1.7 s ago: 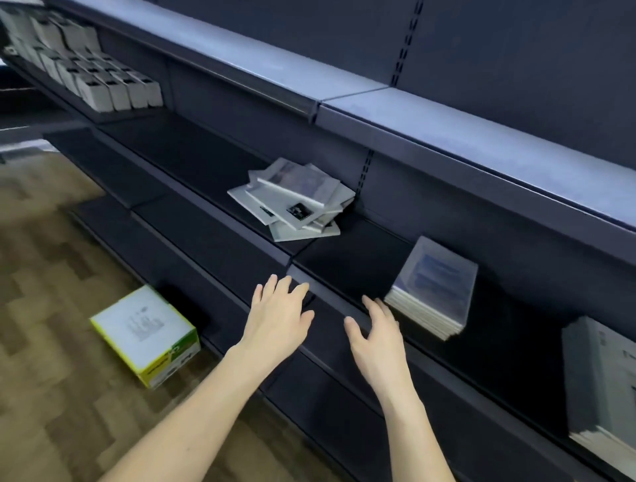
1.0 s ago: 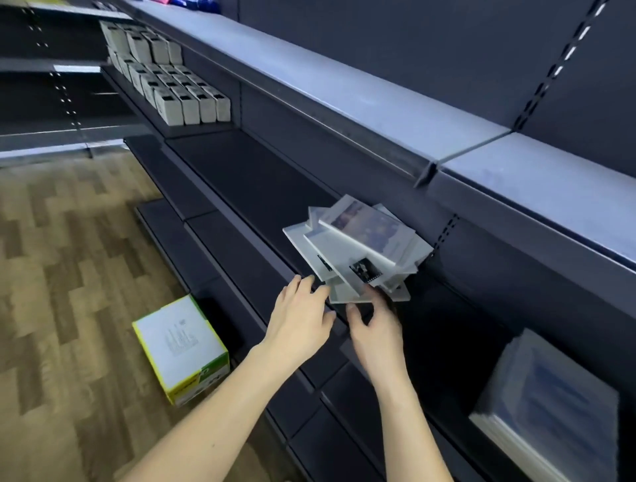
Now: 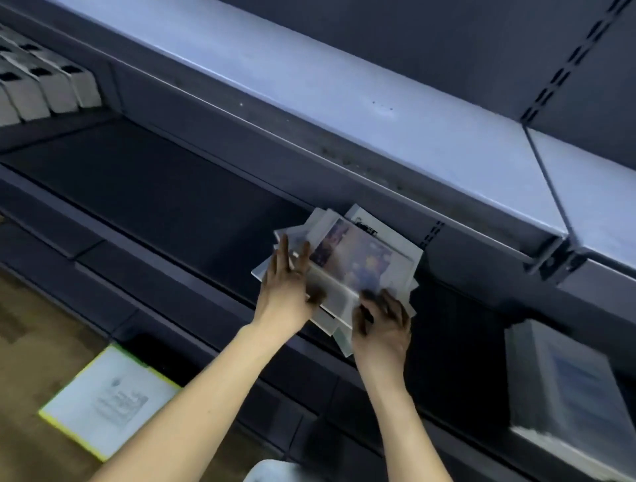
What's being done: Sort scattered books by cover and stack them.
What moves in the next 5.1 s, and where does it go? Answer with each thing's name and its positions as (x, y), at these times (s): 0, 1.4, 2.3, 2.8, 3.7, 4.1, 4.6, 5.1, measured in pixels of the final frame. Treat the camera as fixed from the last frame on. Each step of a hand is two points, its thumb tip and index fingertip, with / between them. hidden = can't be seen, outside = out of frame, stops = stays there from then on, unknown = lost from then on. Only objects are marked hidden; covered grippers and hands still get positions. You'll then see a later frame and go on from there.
small purple sky-cover notebook: (358, 258) (387, 312) (520, 382) (617, 442) (562, 382) (560, 380) (585, 391) (590, 394)
left hand: (321, 293)/(308, 241) (342, 310)/(353, 294) (449, 370)/(458, 335) (536, 434)/(537, 389) (533, 414)/(535, 377) (536, 414)/(536, 382) (530, 423)/(533, 386) (484, 405)/(479, 363)
right hand: (360, 313)/(360, 297) (414, 344)/(412, 339) (586, 453)/(584, 431) outside (620, 439)/outside (616, 446)/outside (611, 449)/(626, 426) (543, 428)/(554, 395)

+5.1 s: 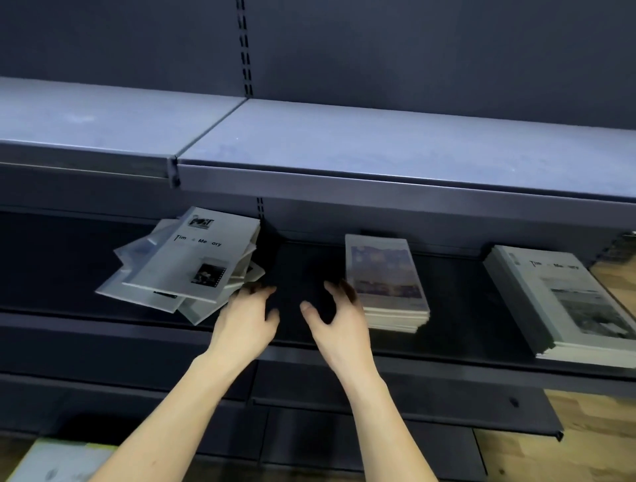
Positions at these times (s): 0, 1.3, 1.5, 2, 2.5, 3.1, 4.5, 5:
white Time & Memory notebook with blue spine: (196, 252) (201, 253) (200, 254) (189, 261) (205, 279) (233, 284) outside outside
left hand: (276, 306)/(274, 279) (120, 280)/(126, 264) (125, 283)/(131, 254) (136, 273)/(135, 252) (131, 285)/(138, 276) (156, 299)/(166, 266) (427, 428)/(438, 382) (510, 398)/(513, 362)
right hand: (305, 300)/(324, 277) (199, 276)/(227, 273) (196, 277)/(219, 275) (185, 282)/(213, 281) (221, 293)/(234, 291) (257, 312)/(254, 306) outside outside

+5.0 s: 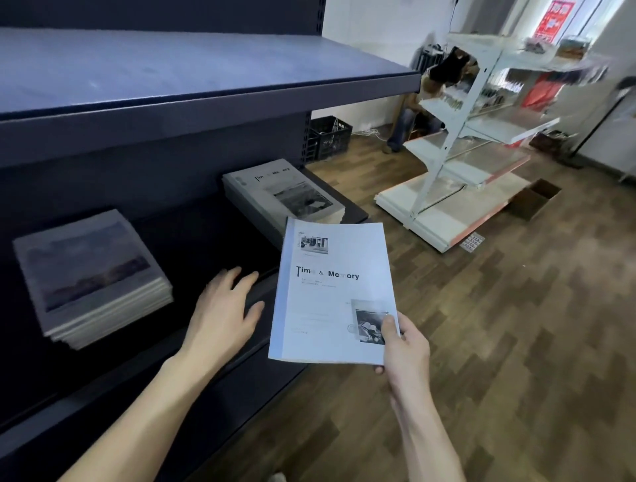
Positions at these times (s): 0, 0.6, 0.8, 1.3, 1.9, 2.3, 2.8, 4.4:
white Time & Memory notebook with blue spine: (333, 292) (313, 253) (304, 238) (283, 220) (266, 215) (264, 214) (257, 196) (257, 196)
left hand: (258, 303)/(253, 273) (271, 255)/(259, 234) (274, 249)/(258, 228) (288, 233)/(267, 217) (276, 217)/(253, 203) (276, 217)/(253, 203) (285, 240)/(258, 222) outside
right hand: (388, 318)/(374, 309) (365, 243)/(354, 241) (360, 217)/(350, 218) (339, 197)/(335, 194) (321, 198)/(320, 185) (319, 197)/(321, 186) (308, 220)/(300, 200) outside

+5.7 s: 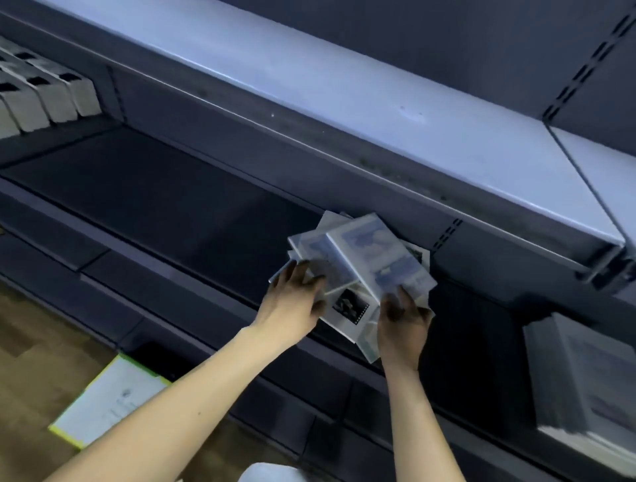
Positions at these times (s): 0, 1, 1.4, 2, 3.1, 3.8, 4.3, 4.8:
small blue 'fine Day' cloud notebook: (381, 258) (392, 289) (392, 287) (359, 292) (369, 272) (361, 293) (382, 325) (467, 396)
small blue sky-cover notebook: (320, 256) (326, 273) (334, 287) (356, 303) (372, 269) hidden hidden hidden
left hand: (324, 298)/(327, 272) (310, 262)/(312, 234) (318, 304)/(329, 271) (328, 298)/(328, 276) (330, 291)/(331, 265) (329, 293)/(329, 279) (349, 318)/(358, 296) (441, 375)/(442, 366)
right hand: (387, 298)/(393, 292) (415, 325)/(421, 319) (390, 318)/(399, 313) (410, 315)/(418, 316) (393, 304)/(407, 291) (397, 314)/(385, 313) (419, 353)/(413, 343) (512, 443)/(513, 426)

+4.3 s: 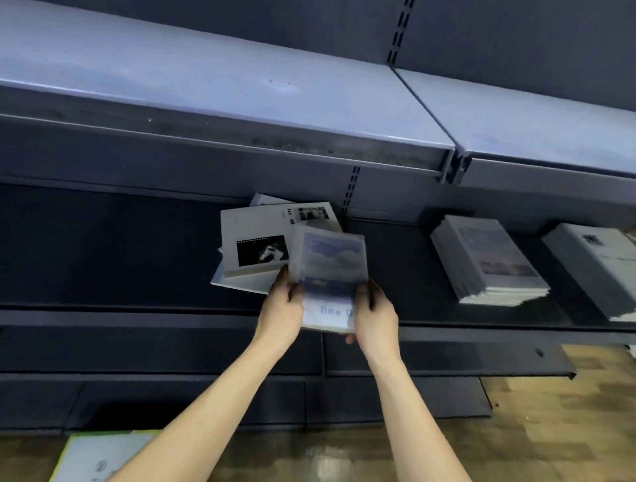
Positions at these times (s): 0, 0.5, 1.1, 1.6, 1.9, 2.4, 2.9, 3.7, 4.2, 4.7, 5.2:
small blue 'fine Day' cloud notebook: (329, 278) (403, 300) (460, 300) (495, 308) (503, 302) (510, 277) (502, 254) (481, 246) (481, 247) (499, 250) (498, 248)
left hand: (299, 284)/(300, 263) (384, 295)/(384, 288) (470, 312)/(458, 292) (518, 327)/(499, 301) (521, 315)/(512, 298) (542, 297)/(515, 275) (565, 276)/(509, 251) (514, 269)/(488, 241) (516, 271)/(490, 245) (508, 283)/(484, 258) (475, 317)/(442, 296)
right hand: (364, 286)/(357, 281) (444, 318)/(442, 307) (536, 328)/(523, 310) (583, 345)/(568, 328) (585, 334)/(572, 318) (580, 296)/(586, 287) (562, 266)/(565, 258) (533, 270)/(539, 256) (530, 275)/(535, 258) (550, 274)/(548, 255) (492, 310)/(481, 282)

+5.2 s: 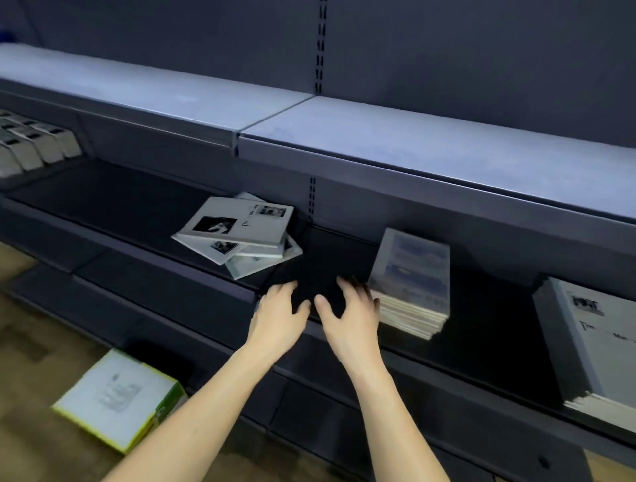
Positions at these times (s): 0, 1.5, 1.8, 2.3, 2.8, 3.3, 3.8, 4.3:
Time & Memory notebook with beige spine: (237, 221) (237, 221) (237, 221) (236, 218) (236, 234) (224, 232) (250, 233) (232, 240)
white Time & Memory notebook with blue spine: (214, 248) (214, 248) (214, 248) (214, 248) (200, 238) (209, 237) (206, 247) (216, 266)
left hand: (307, 297)/(296, 277) (167, 261)/(170, 245) (190, 250)/(196, 238) (197, 248)/(204, 235) (195, 248)/(202, 240) (197, 237)/(198, 223) (185, 237)/(186, 219) (196, 233)/(206, 231)
right hand: (319, 294)/(336, 275) (210, 256)/(227, 244) (241, 242)/(263, 230) (250, 242)/(263, 237) (243, 263)/(265, 267) (244, 251)/(256, 243) (254, 254)/(291, 255) (249, 266)/(259, 267)

